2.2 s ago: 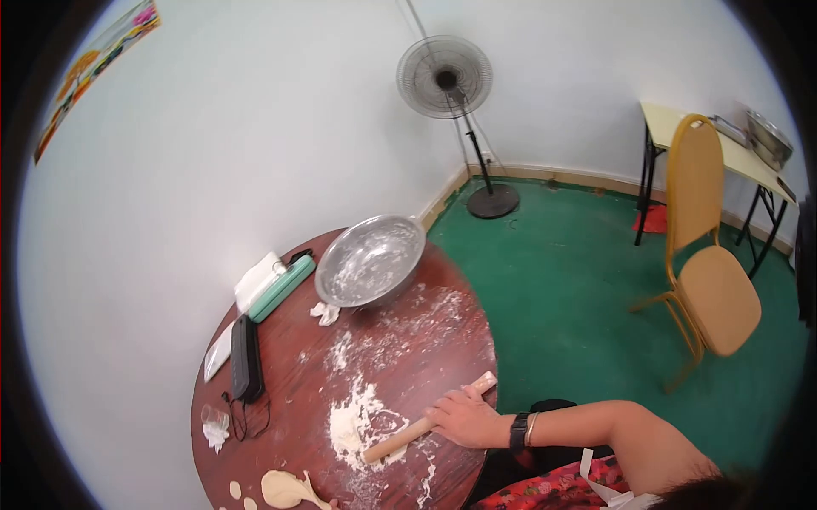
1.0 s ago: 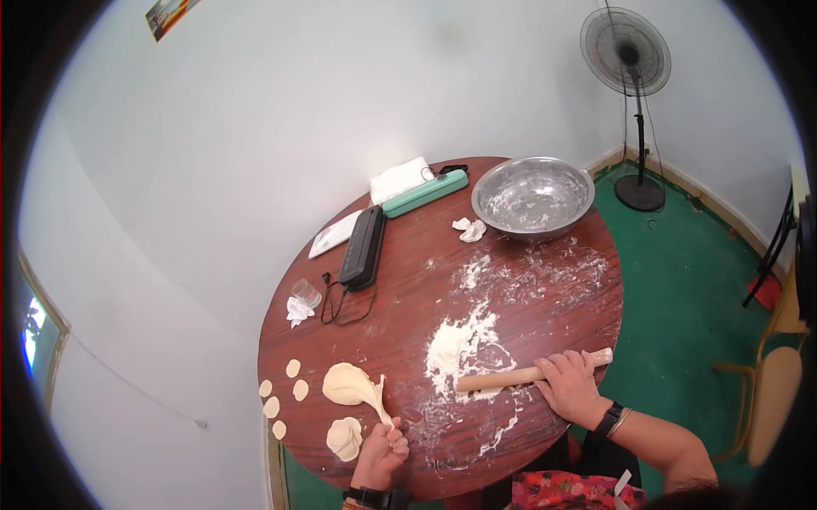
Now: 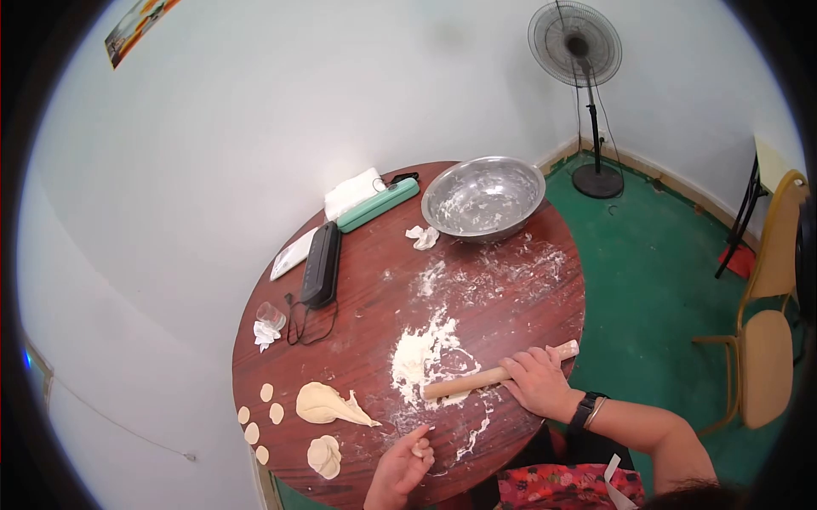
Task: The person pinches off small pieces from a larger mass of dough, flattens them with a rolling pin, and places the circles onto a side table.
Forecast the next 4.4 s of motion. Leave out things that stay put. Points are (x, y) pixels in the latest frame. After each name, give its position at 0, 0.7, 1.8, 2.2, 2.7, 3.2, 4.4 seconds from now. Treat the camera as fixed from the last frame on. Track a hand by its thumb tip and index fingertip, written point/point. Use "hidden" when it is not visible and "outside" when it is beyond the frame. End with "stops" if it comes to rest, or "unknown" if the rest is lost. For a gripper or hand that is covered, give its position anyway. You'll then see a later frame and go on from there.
wooden rolling pin: (503, 374) (500, 373) (497, 375) (497, 375) (499, 375) (502, 373) (515, 361)
small piece of dough: (420, 448) (414, 431) (405, 446) (405, 448) (405, 450) (433, 431) (456, 391)
left hand: (413, 436)/(421, 432) (408, 430)/(416, 419) (402, 443)/(399, 429) (385, 443)/(399, 440) (377, 431)/(400, 427) (422, 426)/(435, 420) (459, 400)/(450, 390)
right hand: (509, 385)/(505, 363) (507, 384)/(504, 362) (506, 385)/(500, 362) (507, 384)/(502, 363) (508, 384)/(504, 363) (509, 383)/(505, 361) (521, 369)/(515, 351)

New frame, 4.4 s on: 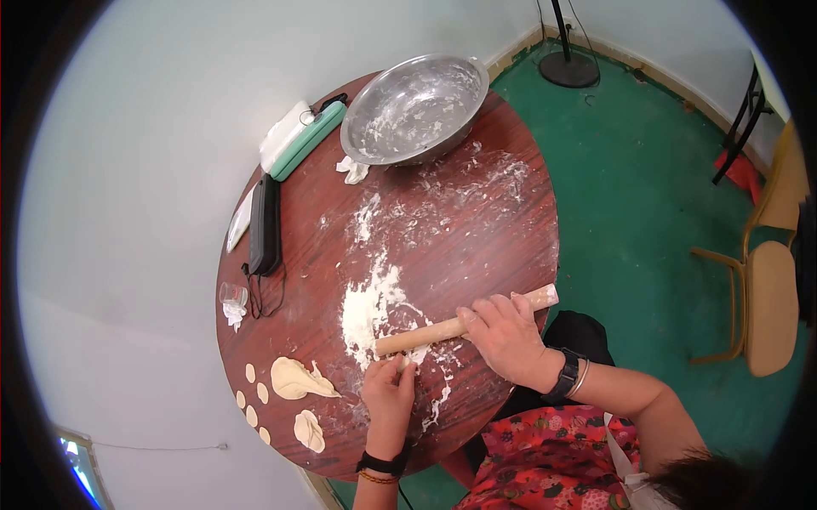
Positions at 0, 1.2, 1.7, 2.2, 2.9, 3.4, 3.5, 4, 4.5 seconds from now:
wooden rolling pin: (467, 324) (467, 325) (462, 328) (459, 329) (447, 394) (450, 390) (448, 384) (462, 401) (443, 377)
small piece of dough: (405, 362) hidden hidden (405, 407) (398, 418) (391, 428) stops
left hand: (413, 368)/(401, 357) (417, 393)/(410, 382) (424, 397)/(418, 386) (420, 399)/(412, 390) (387, 423)/(372, 398) (396, 414)/(379, 386) (393, 408)/(376, 379) (411, 439)/(390, 407) (392, 405)/(367, 376)
right hand: (477, 334)/(466, 310) (475, 334)/(465, 312) (471, 338)/(463, 313) (471, 339)/(462, 316) (458, 399)/(442, 383) (464, 393)/(437, 376) (458, 388)/(434, 368) (480, 425)/(453, 401) (447, 393)/(423, 362)

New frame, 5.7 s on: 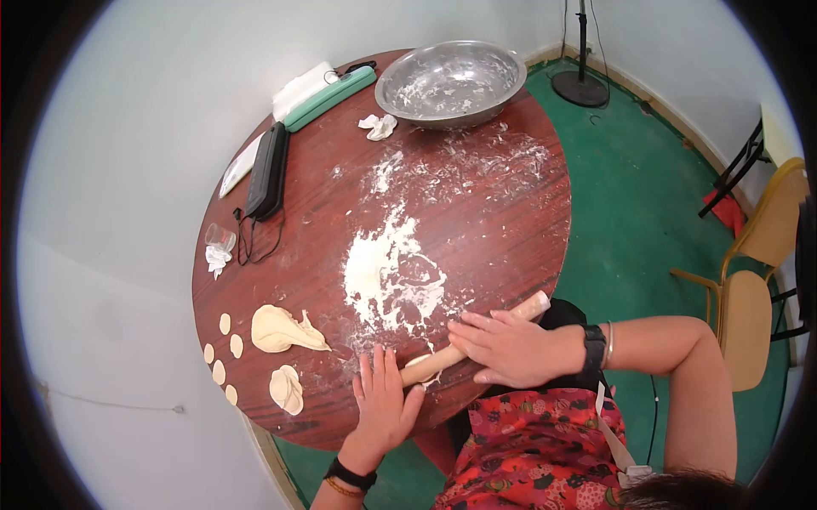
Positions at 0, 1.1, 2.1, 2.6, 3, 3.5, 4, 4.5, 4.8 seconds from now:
wooden rolling pin: (465, 347) (454, 339) (478, 316) (487, 346) (475, 313) (470, 312) (485, 331) (483, 284) (501, 266)
small piece of dough: (420, 366) (415, 363) (432, 353) stops
left hand: (421, 391)/(387, 354) (414, 370)/(412, 367) (406, 380)/(394, 360) (419, 372)/(401, 335) unknown
right hand: (479, 379)/(455, 336) (472, 349)/(467, 335) (491, 331)/(487, 316) (501, 354)/(488, 327) (483, 309)/(473, 272) (473, 305)/(460, 263) (491, 349)/(472, 302) (490, 302)/(489, 283) (503, 282)/(504, 261)

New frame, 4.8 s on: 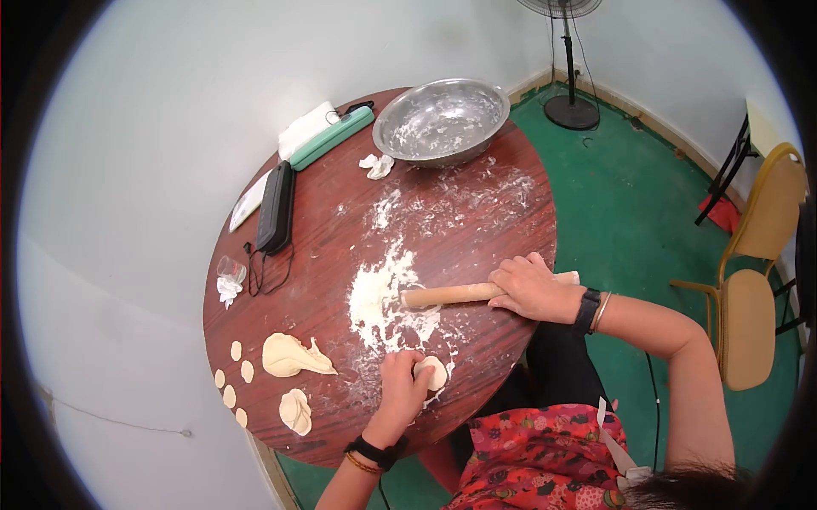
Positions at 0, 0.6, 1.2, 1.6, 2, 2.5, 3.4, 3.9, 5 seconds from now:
wooden rolling pin: (492, 291) (491, 292) (483, 335) (481, 345) (487, 353) (472, 335) (470, 321) (471, 293) (476, 337)
small piece of dough: (431, 374) (436, 360) (443, 369) (443, 369) (443, 369) (443, 369) (443, 352) (446, 351) (436, 366)
left hand: (428, 370)/(419, 359) (427, 356)/(422, 350) (404, 374)/(381, 342) (428, 372)/(405, 340) (438, 396)/(415, 361) (426, 369)/(401, 339) (451, 389)/(432, 355) (459, 388)/(450, 359) (412, 359)/(392, 330)
right hand: (493, 305)/(494, 286) (492, 306)/(493, 285) (490, 348)/(487, 327) (478, 349)/(461, 318) (489, 371)/(468, 335) (464, 342)/(450, 303) (466, 341)/(468, 326) (462, 305)/(468, 298) (472, 347)/(460, 319)

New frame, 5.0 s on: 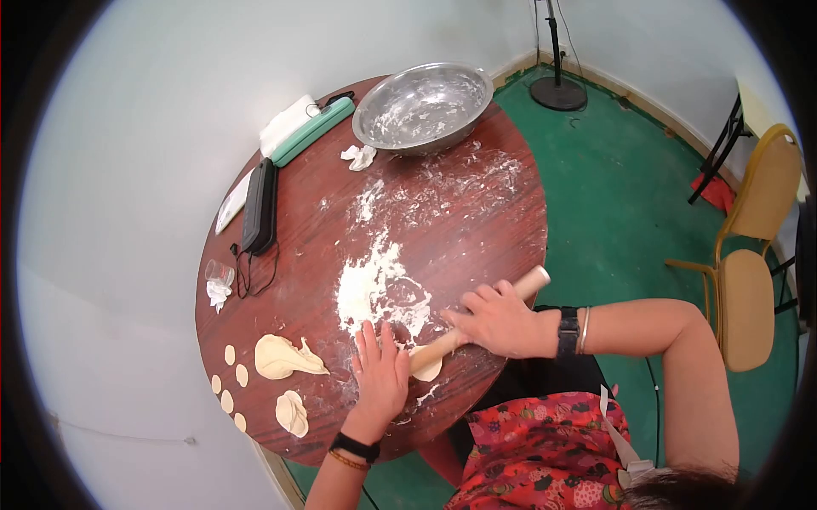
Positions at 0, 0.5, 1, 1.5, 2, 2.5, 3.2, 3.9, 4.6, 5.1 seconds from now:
wooden rolling pin: (467, 330) (474, 333) (475, 336) (455, 311) (459, 301) (467, 288) (477, 288) (475, 324) (466, 320) (471, 335)
small piece of dough: (426, 365) (426, 365) (426, 365) (426, 365) (416, 342) (417, 339) (398, 335) (421, 356) stops
left hand: (403, 355)/(380, 327) (410, 366)/(385, 336) (408, 369)/(384, 338) (381, 330)/(349, 304) (418, 361)/(396, 347) (410, 340)/(396, 336) (387, 335)/(384, 336) (442, 396)/(430, 373) (403, 355)/(374, 332) (412, 378)/(382, 350)
right hand: (464, 340)/(449, 312) (487, 362)/(465, 322) (486, 363)/(463, 320) (460, 328)/(451, 297) (460, 314)/(465, 305) (477, 300)/(475, 287) (485, 299)/(486, 290) (479, 340)/(484, 321) (471, 314)/(454, 282) (481, 345)/(461, 304)

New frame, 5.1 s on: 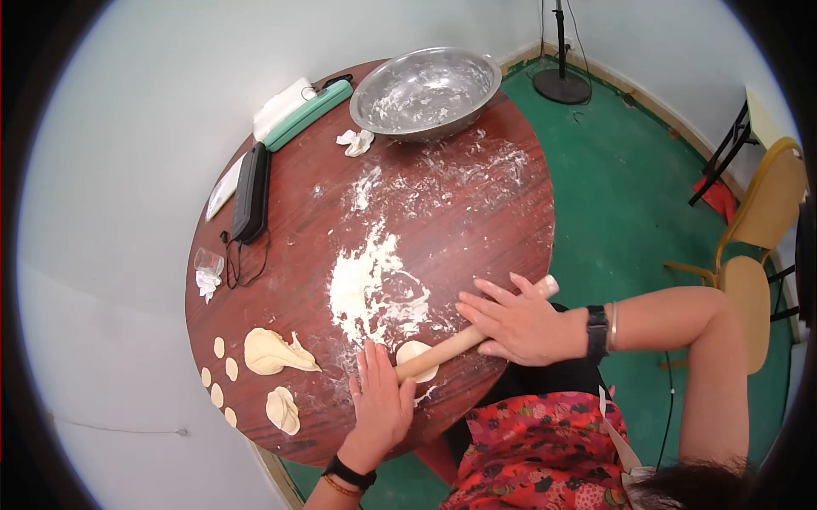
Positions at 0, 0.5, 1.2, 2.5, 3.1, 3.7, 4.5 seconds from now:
wooden rolling pin: (472, 335) (474, 347) (460, 336) (503, 266) (454, 349) stops
small piece of dough: (416, 361) (416, 361) (416, 361) (402, 371) stops
left hand: (409, 379)/(377, 348) (416, 398)/(383, 363) (381, 355)/(358, 332) (385, 380)/(375, 364) (403, 400)/(379, 368) (404, 402)/(374, 369) unknown
right hand: (482, 347)/(463, 304) (487, 370)/(466, 327) (473, 351)/(455, 318) (514, 280)/(510, 256) (465, 357)/(450, 341) (468, 370)/(447, 340) (469, 381)/(446, 341)

